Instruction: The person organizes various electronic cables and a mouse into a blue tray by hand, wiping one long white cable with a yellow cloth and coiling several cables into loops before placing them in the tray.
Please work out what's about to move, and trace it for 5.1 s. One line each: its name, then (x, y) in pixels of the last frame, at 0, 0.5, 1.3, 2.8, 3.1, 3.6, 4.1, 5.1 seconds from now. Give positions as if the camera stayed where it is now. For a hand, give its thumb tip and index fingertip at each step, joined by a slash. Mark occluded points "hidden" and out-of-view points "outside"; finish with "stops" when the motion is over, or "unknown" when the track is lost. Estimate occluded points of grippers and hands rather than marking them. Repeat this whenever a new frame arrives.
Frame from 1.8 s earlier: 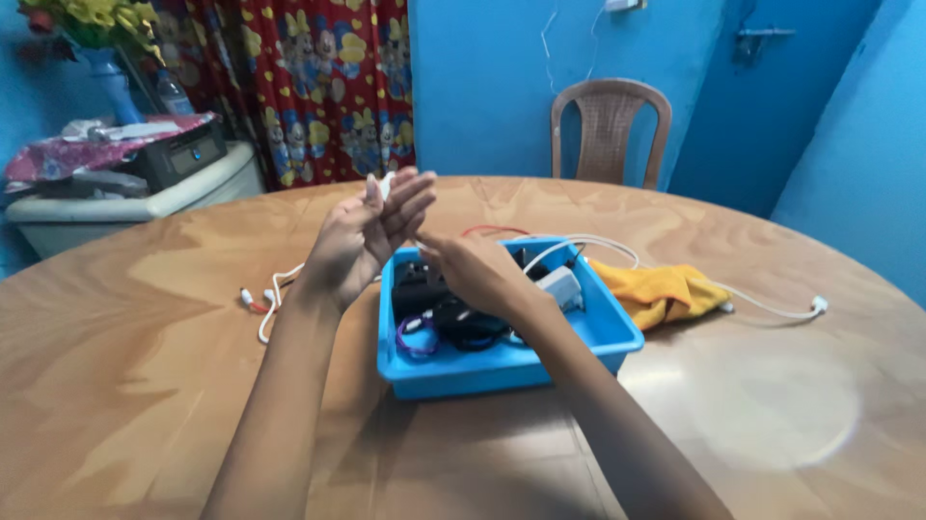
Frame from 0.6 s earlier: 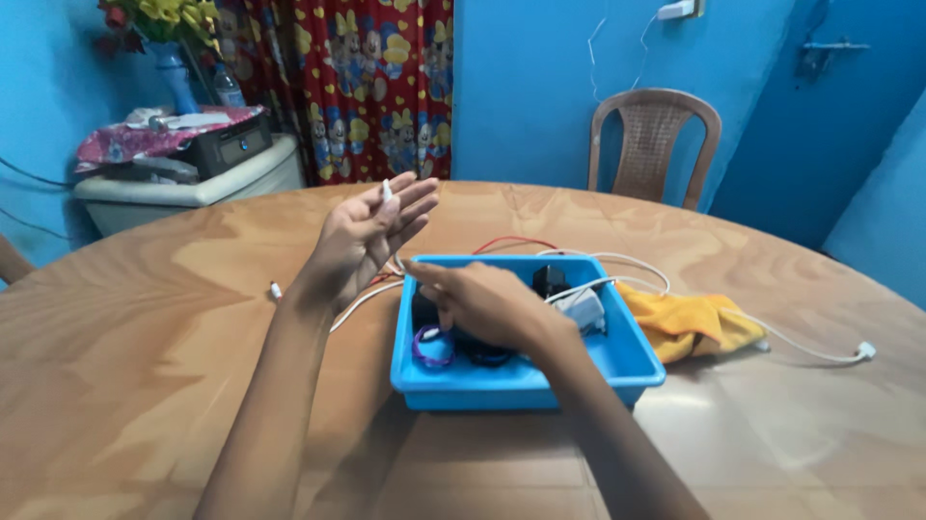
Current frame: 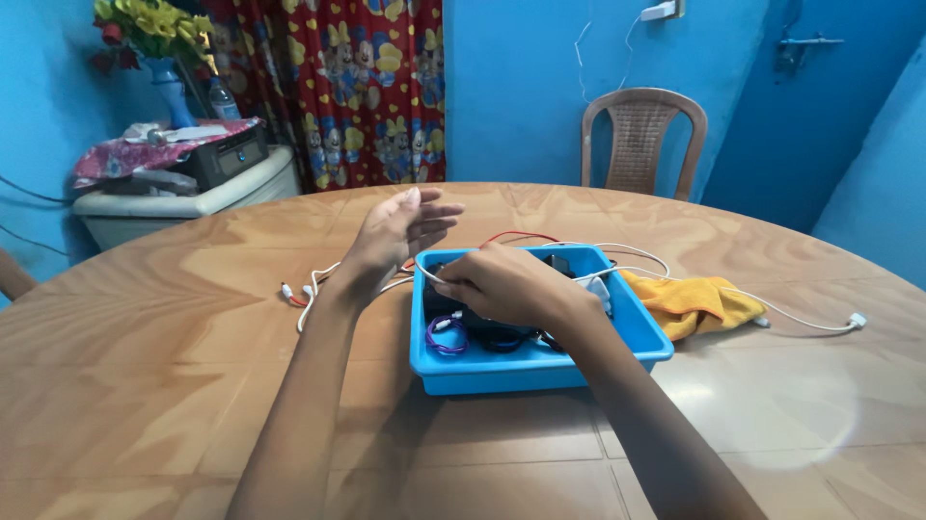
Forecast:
white charging cable: (430, 274) (435, 280) (440, 247) (518, 267) (410, 221) (430, 230) (422, 232) (436, 205)
left hand: (412, 191)/(441, 195) (401, 182)/(417, 168) (435, 207)/(453, 206) (410, 175)/(432, 170) (405, 177)/(425, 173) (420, 180)/(436, 176) (412, 181)/(422, 169) (435, 183)/(467, 181)
right hand: (442, 289)/(450, 295) (455, 319)/(478, 336) (462, 239)/(468, 234) (423, 225)/(419, 209) (423, 247)/(428, 250) (440, 273)/(461, 282) (456, 267)/(460, 264) (441, 159)/(475, 153)

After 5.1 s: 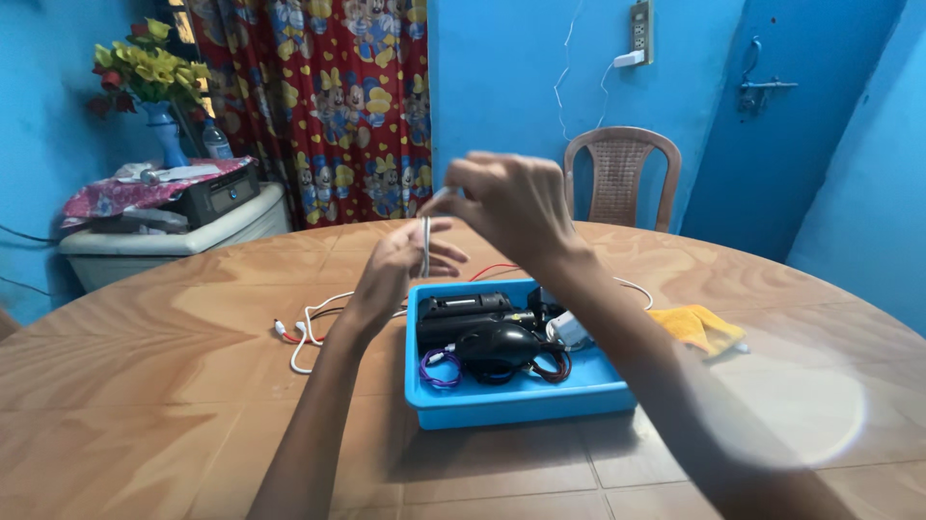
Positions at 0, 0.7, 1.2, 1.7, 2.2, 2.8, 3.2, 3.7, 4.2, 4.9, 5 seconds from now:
white charging cable: (425, 246) (406, 234) (397, 255) (426, 239) (405, 235) (429, 249) (416, 251) (408, 260) (421, 273) (406, 259) (407, 255)
left hand: (424, 224)/(454, 222) (399, 209)/(426, 206) (392, 225)/(404, 224) (412, 212)/(453, 218) (392, 198)/(417, 194) (423, 227)/(432, 268) (396, 212)/(406, 248) (393, 219)/(393, 262) (414, 233)/(417, 263) (389, 219)/(386, 252) (389, 217)/(384, 251)
right hand: (429, 203)/(461, 198) (413, 291)/(405, 275) (429, 308)/(437, 306) (440, 196)/(438, 188) (429, 289)/(421, 274) (454, 225)/(455, 219) (441, 249)/(431, 248) (427, 266)/(422, 264) (455, 240)/(459, 262) (438, 238)/(429, 264) (452, 225)/(458, 249)

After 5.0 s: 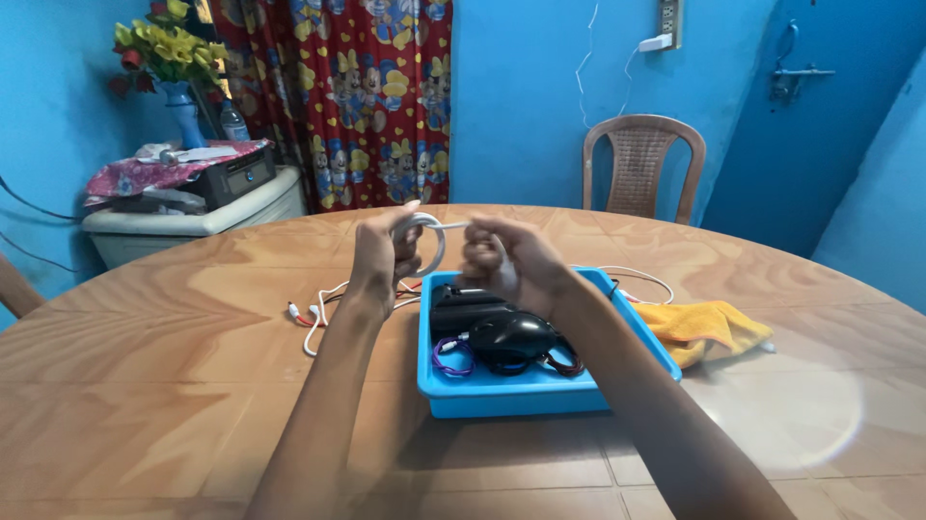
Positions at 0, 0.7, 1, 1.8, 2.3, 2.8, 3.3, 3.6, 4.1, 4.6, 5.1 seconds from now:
white charging cable: (427, 241) (458, 236) (456, 237) (475, 239) (467, 237) (460, 240) (430, 233) (442, 240) (520, 294) (602, 346) (606, 353)
left hand: (410, 202)/(404, 236) (424, 207)/(445, 222) (428, 204)/(443, 241) (450, 203)/(464, 245) (451, 209)/(463, 232) (441, 207)/(451, 242) (404, 199)/(423, 229) (417, 211)/(434, 239) (508, 279)/(497, 278) (593, 341)/(580, 320) (594, 357)/(573, 327)
right hand: (475, 211)/(481, 236) (481, 243)/(473, 239) (478, 232)/(468, 227) (493, 244)/(496, 221) (484, 244)/(491, 225) (479, 234)/(462, 232) (460, 253)/(453, 265) (489, 257)/(475, 254) (565, 293)/(542, 286) (629, 335)/(615, 327) (612, 343)/(610, 323)

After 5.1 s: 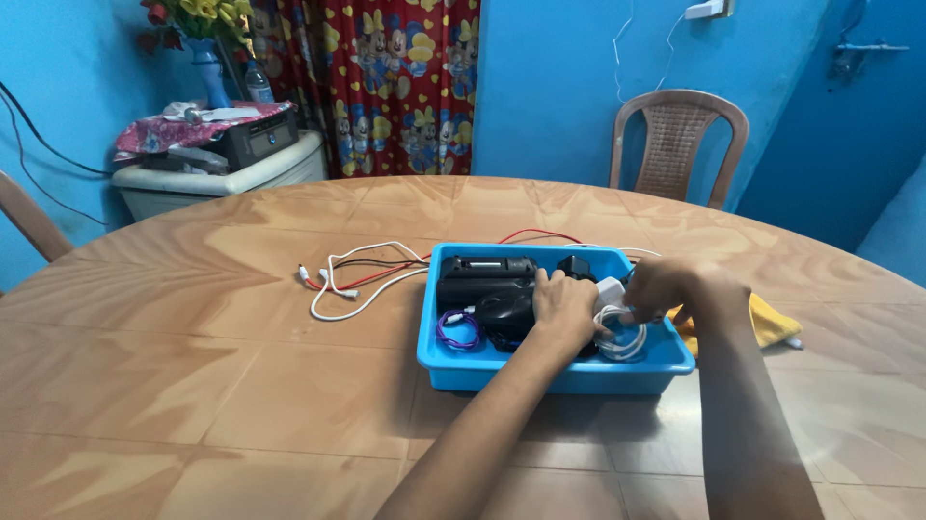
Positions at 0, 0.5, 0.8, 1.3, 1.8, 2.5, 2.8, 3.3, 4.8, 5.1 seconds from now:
long white charging cable: (391, 244) (391, 244) (391, 244) (391, 244) (384, 231) (409, 125) (423, 137) (460, 285) (528, 210) (515, 214)
yellow cloth: (760, 322) (760, 322) (760, 322) (760, 322) (760, 322) (760, 322) (760, 322) (760, 322) (747, 285) (756, 118)
thin black cable: (373, 261) (373, 261) (373, 261) (373, 261) (373, 261) (545, 148) (689, 267) stops
left hand: (607, 338)/(588, 306) (605, 316)/(586, 301) (524, 245)/(515, 247) (348, 247)/(327, 241) (347, 223)/(346, 235) (201, 115)/(211, 137) (109, 145)/(127, 169) (233, 158)/(238, 171) (507, 134)/(517, 153) (509, 137)/(513, 152)
right hand: (628, 324)/(626, 304) (626, 315)/(621, 289) (569, 257)/(574, 250) (441, 225)/(443, 226) (420, 255)/(431, 249) (589, 136)/(599, 137) (656, 120)/(682, 135) (679, 190)/(679, 201) (700, 265)/(694, 257) (668, 146)/(671, 159)

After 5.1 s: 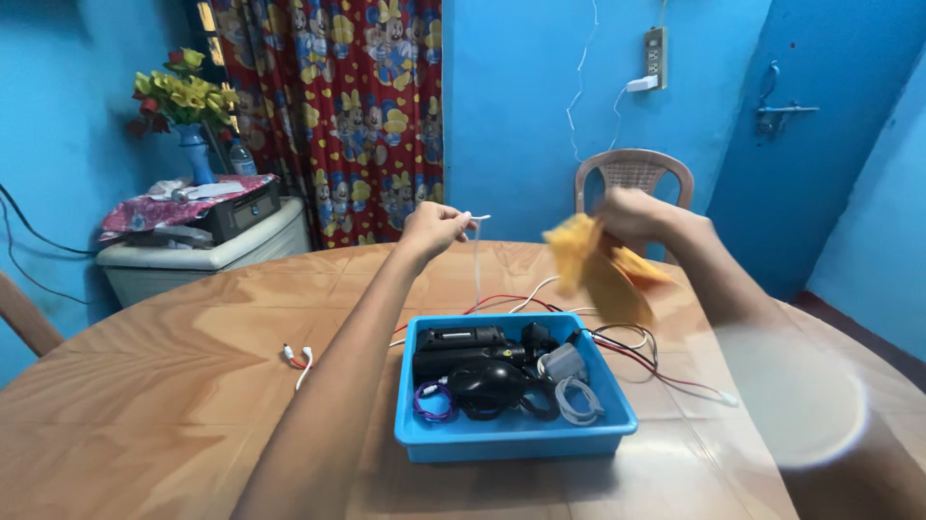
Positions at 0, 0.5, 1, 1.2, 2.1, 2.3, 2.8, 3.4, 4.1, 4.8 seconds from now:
long white charging cable: (477, 282) (477, 299) (433, 263) (441, 306) (407, 191) (410, 203) (402, 234) (405, 256) (407, 318) (379, 306)
yellow cloth: (605, 267) (459, 218) (569, 227) (463, 206) (440, 229) (487, 238) (638, 244) (725, 259) (443, 193) (508, 237)
left hand: (468, 216)/(472, 228) (458, 209)/(459, 208) (288, 192)/(302, 207) (381, 203)/(390, 209) (333, 151)/(350, 168) (250, 159)/(275, 168) (90, 233)/(110, 229) (22, 267)/(33, 258) (407, 173)/(426, 186) (367, 168)/(363, 190)
right hand: (602, 219)/(607, 228) (455, 215)/(456, 185) (577, 228)/(579, 199) (477, 219)/(480, 173) (455, 228)/(458, 207) (491, 247)/(504, 226) (642, 250)/(659, 235) (725, 276)/(754, 258) (492, 188)/(506, 155) (553, 229)/(548, 203)

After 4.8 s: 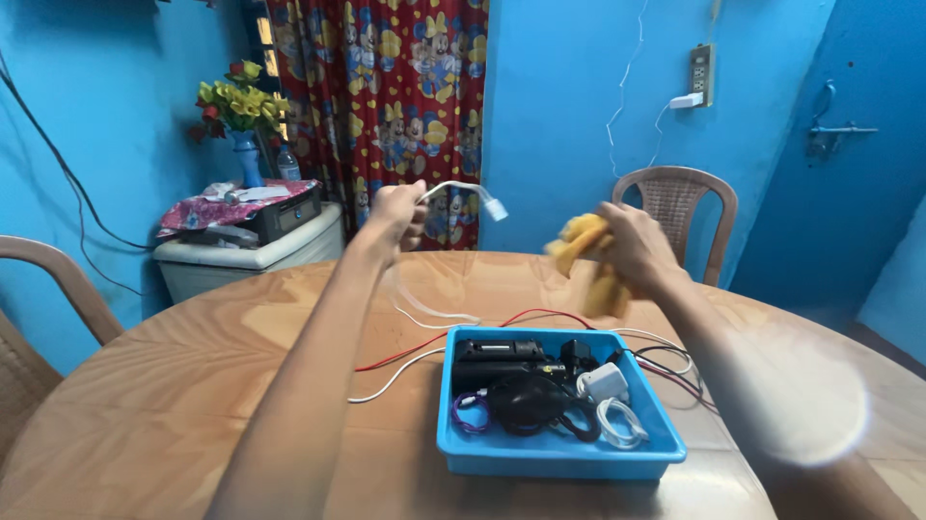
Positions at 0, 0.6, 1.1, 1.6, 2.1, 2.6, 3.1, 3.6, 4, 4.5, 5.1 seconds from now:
long white charging cable: (427, 315) (460, 370) (468, 363) (586, 270) (486, 159) (461, 203) (479, 158) (469, 183) (478, 183) (506, 135) (490, 183)
yellow cloth: (590, 257) (673, 342) stops
left hand: (423, 180)/(419, 201) (459, 162)/(468, 194) (470, 145)/(485, 136) (417, 171)/(432, 171) (485, 124)/(515, 122) (454, 131)/(470, 138) (470, 138)/(493, 143) (467, 123)/(486, 121) (476, 160)/(489, 158) (501, 93)/(535, 99) (486, 158)/(502, 174)
right hand: (604, 247)/(600, 220) (535, 211)/(544, 182) (424, 235)/(417, 248) (473, 172)/(471, 191) (507, 128)/(506, 132) (464, 232)/(482, 237) (486, 72)/(509, 63) (468, 229)/(457, 234) (504, 162)/(517, 158) (522, 140)/(510, 150) (525, 161)/(533, 164)

